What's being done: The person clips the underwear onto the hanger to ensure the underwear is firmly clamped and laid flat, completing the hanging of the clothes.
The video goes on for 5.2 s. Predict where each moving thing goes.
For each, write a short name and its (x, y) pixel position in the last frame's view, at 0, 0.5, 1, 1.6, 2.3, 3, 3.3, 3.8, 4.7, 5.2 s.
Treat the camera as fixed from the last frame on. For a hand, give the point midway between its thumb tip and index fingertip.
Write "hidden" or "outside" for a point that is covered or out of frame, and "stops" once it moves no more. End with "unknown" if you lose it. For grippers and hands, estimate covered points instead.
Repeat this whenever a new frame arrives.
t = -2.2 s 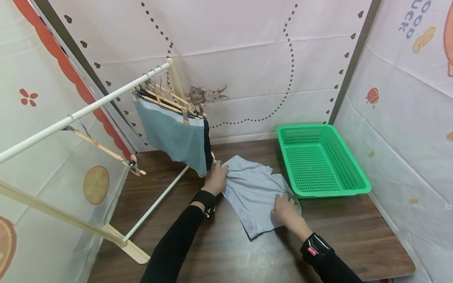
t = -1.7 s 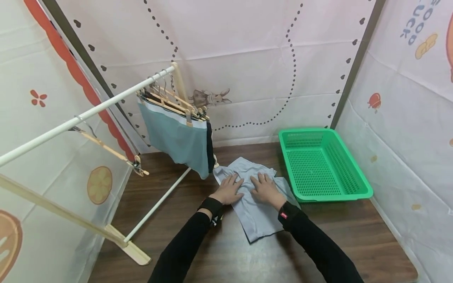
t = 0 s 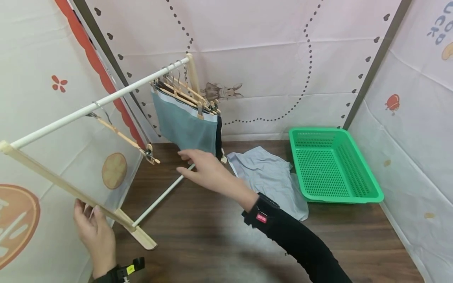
wooden clip hanger: (121, 135) (120, 136) (118, 136) (165, 160) (231, 187) (229, 184) (229, 186) (230, 186) (231, 189) (231, 190)
left hand: (84, 198) (90, 197) (90, 199) (91, 198) (92, 198) (91, 200) (134, 198) (218, 190) (229, 206) (230, 210)
right hand: (171, 161) (132, 149) (132, 148) (178, 175) (233, 201) (224, 206) (225, 205) (226, 205) (247, 215) (248, 209)

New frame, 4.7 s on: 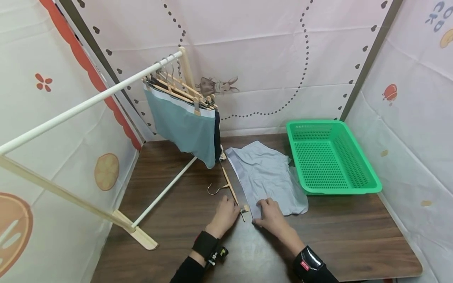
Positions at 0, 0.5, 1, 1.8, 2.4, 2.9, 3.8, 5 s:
left hand: (228, 204) (230, 207) (232, 210) (232, 207) (233, 209) stops
right hand: (247, 212) (248, 205) (248, 214) (247, 203) (247, 201) (247, 200) (246, 203) (235, 177)

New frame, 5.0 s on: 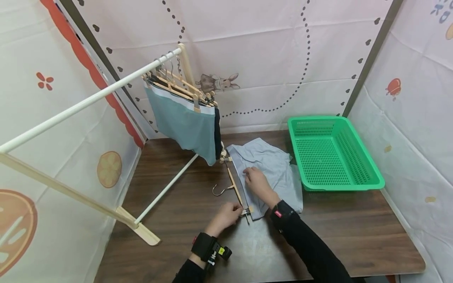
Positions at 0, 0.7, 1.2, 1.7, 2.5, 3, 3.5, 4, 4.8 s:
light grey-blue underwear: (268, 175) (270, 176) (272, 177) (267, 179) (272, 182) (272, 184) (273, 184) (272, 182) (272, 181)
wooden clip hanger: (235, 187) (236, 189) (237, 193) (239, 197) (244, 187) (245, 186) stops
left hand: (234, 209) (216, 165) (215, 160) (215, 163) (225, 147) (230, 145) stops
right hand: (236, 174) (238, 170) (222, 161) (227, 158) (241, 136) (240, 136) (240, 141) (241, 135) (238, 131)

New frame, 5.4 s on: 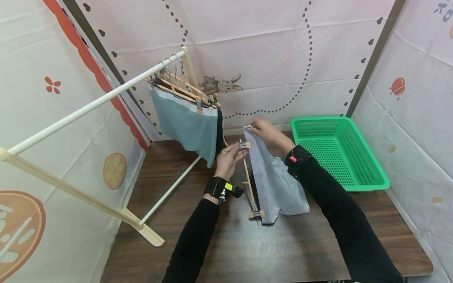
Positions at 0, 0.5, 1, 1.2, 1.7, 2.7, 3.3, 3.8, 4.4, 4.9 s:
light grey-blue underwear: (274, 180) (274, 181) (273, 181) (272, 181) (273, 182) (272, 183) (274, 182) (273, 175) (262, 206) (211, 178)
wooden clip hanger: (249, 182) (250, 183) (251, 183) (250, 184) (245, 189) (243, 190) (247, 185) (253, 179) (254, 182) (210, 147)
left hand: (231, 143) (233, 144) (233, 144) (231, 145) (219, 158) (110, 220) (103, 206) stops
right hand: (239, 130) (238, 131) (236, 131) (240, 133) (243, 183) (240, 203) (242, 197) (251, 190) (255, 188) (211, 158)

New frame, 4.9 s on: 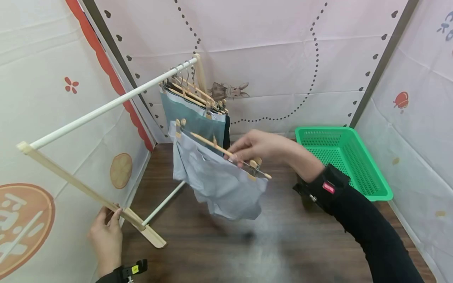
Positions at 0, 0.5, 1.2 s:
light grey-blue underwear: (219, 179) (195, 142) (196, 135)
wooden clip hanger: (219, 149) (189, 111) (183, 101)
right hand: (220, 160) (187, 121) (180, 111)

